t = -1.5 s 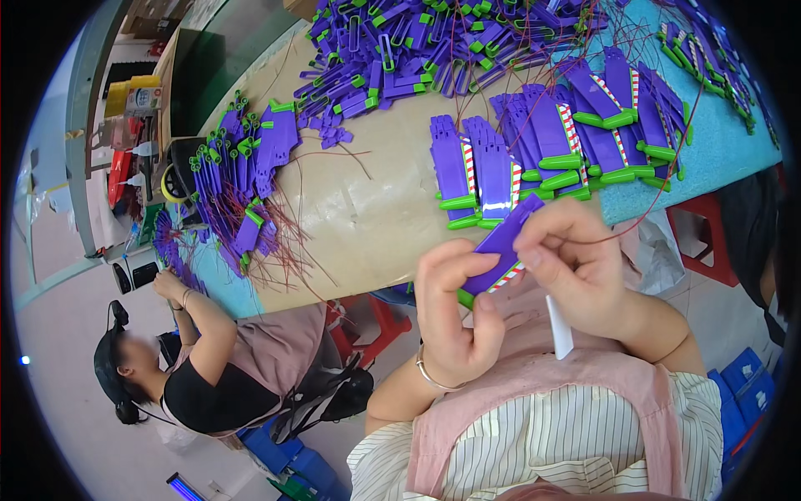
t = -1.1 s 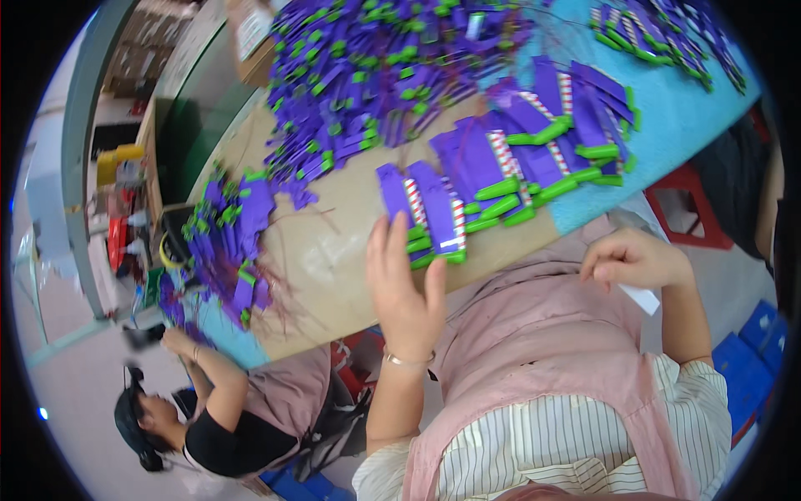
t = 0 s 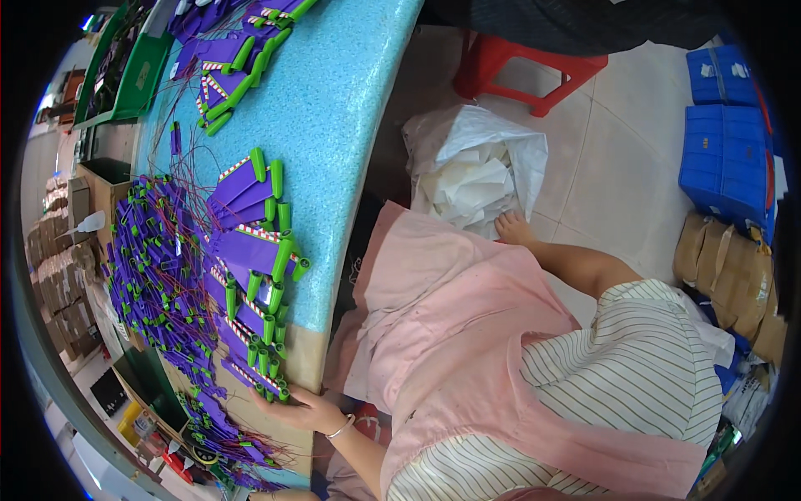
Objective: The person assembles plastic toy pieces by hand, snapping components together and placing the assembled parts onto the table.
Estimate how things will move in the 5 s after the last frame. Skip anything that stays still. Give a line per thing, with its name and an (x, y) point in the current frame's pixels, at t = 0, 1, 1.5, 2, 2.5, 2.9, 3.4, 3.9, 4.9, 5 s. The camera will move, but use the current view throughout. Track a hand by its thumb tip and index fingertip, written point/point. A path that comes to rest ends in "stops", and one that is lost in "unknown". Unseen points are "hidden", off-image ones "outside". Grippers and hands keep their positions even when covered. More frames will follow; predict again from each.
purple toy wing with striped edge: (254, 377) (254, 377) (254, 377) (254, 377) (254, 377) (254, 377) (254, 377) (220, 341) (219, 350) (220, 358)
white plastic waste bag: (476, 173) (491, 169) (491, 172) (414, 220) stops
left hand: (284, 388)/(250, 388) (286, 388)/(251, 389) (286, 388)/(252, 391) (292, 366)/(251, 364) (282, 382)/(248, 378) outside unknown
right hand: (497, 229)/(499, 219) (511, 209)/(509, 208) (510, 254)/(510, 250) (397, 302)/(412, 292) unknown

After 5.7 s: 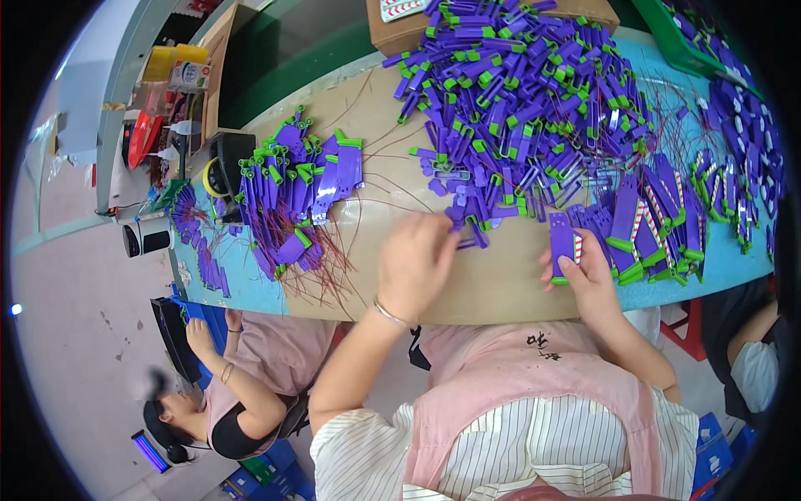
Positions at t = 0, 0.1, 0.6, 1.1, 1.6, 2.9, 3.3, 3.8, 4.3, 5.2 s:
purple toy wing with striped edge: (563, 247) (550, 260) (530, 289) (526, 310) (522, 303) (533, 294) (455, 276) stops
purple toy wing with striped edge: hidden hidden hidden hidden hidden hidden hidden (618, 216) (538, 289) (516, 301)
purple clip with green tip: (466, 243) (465, 243) (501, 265) (505, 303) hidden hidden hidden hidden hidden hidden
purple clip with green tip: hidden hidden hidden hidden hidden hidden (481, 231) (469, 241) (512, 266) hidden
left hand: (453, 231)/(447, 216) (463, 251)/(459, 238) (496, 279)/(491, 243) (518, 305)/(510, 296) (425, 205)/(419, 204) (505, 278)/(502, 272) (463, 247)/(473, 232) (471, 253)/(468, 233) (505, 281)/(503, 238) (456, 209)/(441, 196)
right hand: (559, 256)/(555, 237) (550, 261)/(541, 252) (533, 286)/(519, 297) (511, 319)/(505, 264) (521, 315)/(514, 291) (520, 299)/(533, 290) (607, 223)/(623, 172) (612, 228)/(631, 171) (542, 286)/(532, 298) (514, 315)/(508, 286)

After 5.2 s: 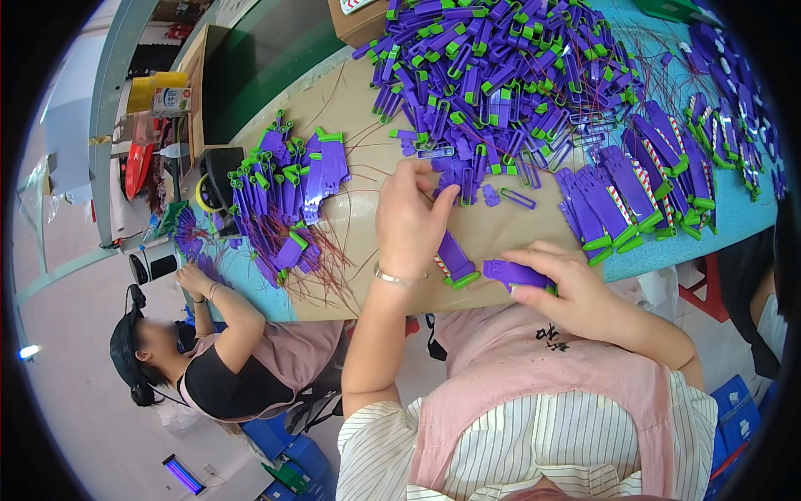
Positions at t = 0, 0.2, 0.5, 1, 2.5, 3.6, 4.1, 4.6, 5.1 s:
purple toy wing with striped edge: (519, 276) (531, 288) (534, 268) (543, 261) (444, 231) stops
purple toy wing with striped edge: (581, 210) (581, 210) (581, 210) (581, 210) (547, 253) (512, 270) (534, 262) (538, 267) (460, 258)
small purple plastic cap: hidden (438, 182) (429, 185) (517, 250) hidden hidden hidden hidden hidden
small purple plastic cap: hidden hidden hidden hidden hidden (447, 206) (513, 264) (518, 255) hidden
left hand: (446, 189)/(429, 177) (446, 193)/(432, 173) (429, 195)/(425, 181) (520, 262)/(510, 251) (506, 238)/(496, 205) (430, 215)/(436, 204) (501, 263)/(494, 252) (518, 263)/(510, 252) (438, 228)/(438, 225)
right hand: (520, 291)/(510, 261) (523, 302)/(530, 282) (519, 284)/(521, 278) (523, 272)/(524, 271) (557, 246)/(543, 260) (524, 281)/(508, 252) (520, 276)/(517, 277) (525, 276)/(532, 273) (567, 238)/(582, 197)

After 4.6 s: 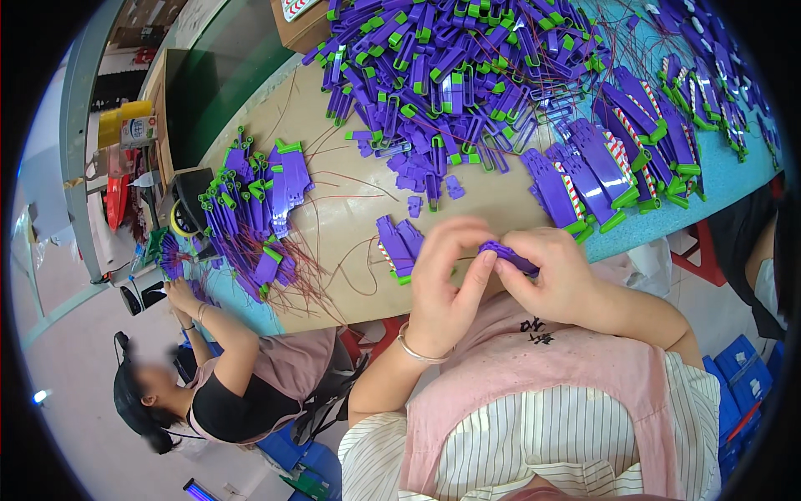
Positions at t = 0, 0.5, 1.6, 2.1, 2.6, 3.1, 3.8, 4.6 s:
purple toy wing with striped edge: (511, 258) (430, 256) hidden hidden (430, 256) stops
purple toy wing with striped edge: (552, 189) (547, 187) (504, 241) (501, 260) (504, 267) (470, 268) (502, 247) (518, 255)
purple clip with green tip: hidden hidden (468, 221) (470, 259) (488, 268) hidden hidden hidden
small purple plastic cap: hidden hidden (404, 204) (404, 204) (404, 204) (404, 204) (471, 250) hidden
left hand: (490, 255)/(480, 245) (405, 227)/(405, 224) (463, 240)/(444, 190) (469, 260)/(451, 211) (494, 279)/(494, 260) (368, 243)/(411, 279) (468, 253)/(463, 242) (493, 252)/(490, 241)
right hand: (500, 268)/(507, 264) (542, 222)/(554, 177) (516, 237)/(504, 251) (506, 265)/(502, 275) (510, 286)/(509, 277) (496, 289)/(475, 234) (491, 266)/(486, 263) (501, 264)/(506, 260)

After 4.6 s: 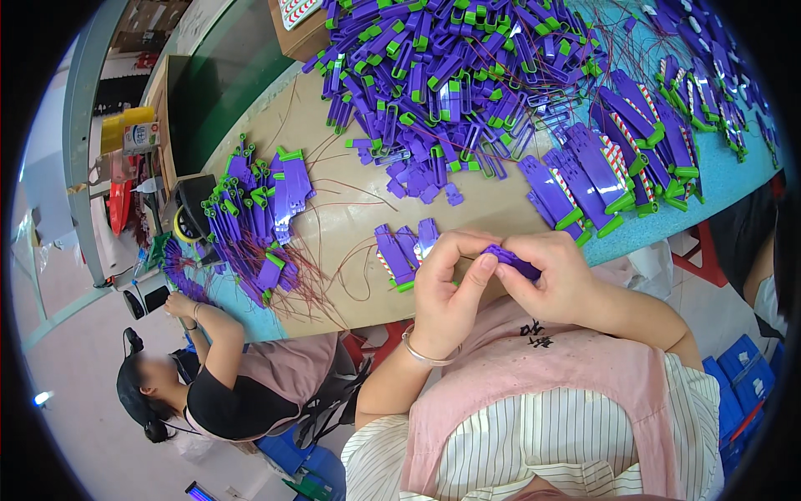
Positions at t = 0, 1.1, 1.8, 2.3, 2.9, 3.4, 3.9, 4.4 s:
purple toy wing with striped edge: (513, 262) (441, 265) stops
purple toy wing with striped edge: (548, 193) (524, 219) (509, 264) (495, 254) (501, 251) (516, 264) (478, 248) (478, 248)
purple toy wing with striped edge: hidden hidden (557, 223) (557, 223) (557, 223) (557, 223) (541, 225) (536, 228)
purple clip with green tip: hidden (439, 199) (487, 266) hidden hidden hidden hidden hidden
small purple plastic cap: hidden hidden hidden hidden (480, 258) (498, 253) hidden hidden
left hand: (490, 258)/(488, 247) (440, 211)/(424, 190) (490, 274)/(495, 247) (382, 216)/(391, 222) (469, 262)/(454, 255) (492, 262)/(487, 249) (468, 194)/(474, 182) (477, 210)/(480, 204)
right hand: (498, 270)/(504, 266) (524, 228)/(521, 220) (505, 284)/(509, 282) (501, 270)/(479, 235) (491, 267)/(488, 266) (500, 269)/(509, 268) (554, 245)/(547, 212) (534, 229)/(538, 232)

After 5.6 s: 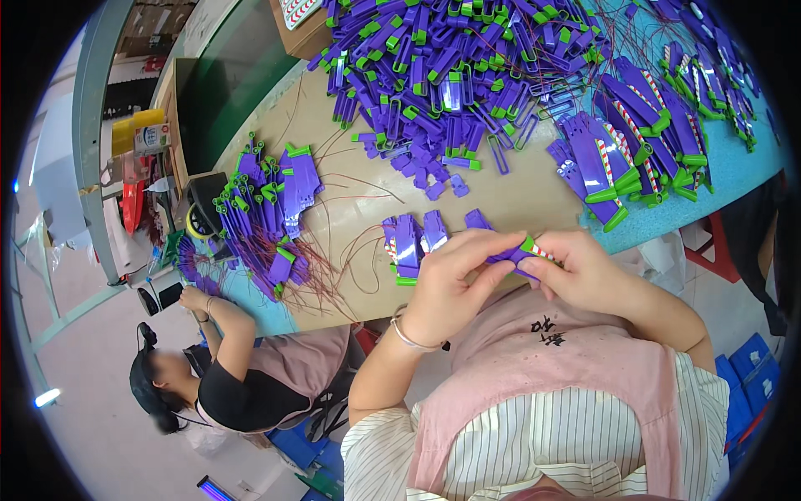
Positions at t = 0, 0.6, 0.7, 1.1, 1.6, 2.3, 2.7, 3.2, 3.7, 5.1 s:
purple toy wing with striped edge: (526, 256) (512, 249) (519, 259) (520, 256) (525, 249) (531, 245) (488, 242) (489, 257) stops
purple toy wing with striped edge: hidden hidden hidden hidden hidden hidden hidden (577, 159) (527, 219) (525, 278)
small purple plastic cap: (434, 190) (434, 188) (434, 201) (463, 199) (482, 212) (513, 234) hidden hidden hidden hidden
left hand: (510, 267)/(517, 236) (427, 200)/(424, 191) (428, 201)/(425, 188) (445, 206)/(440, 199) (466, 198)/(455, 196) (506, 238)/(498, 221) (466, 215)/(465, 209) (489, 169)/(476, 161) (501, 226)/(491, 181) (450, 196)/(463, 181)
right hand: (522, 269)/(521, 269) (514, 263)/(500, 236) (512, 268)/(506, 249) (512, 269)/(505, 263) (515, 258)/(507, 257) (519, 257)/(527, 250) (547, 217)/(560, 184) (581, 177)/(584, 138) (536, 212)/(524, 234) (525, 282)/(516, 263)

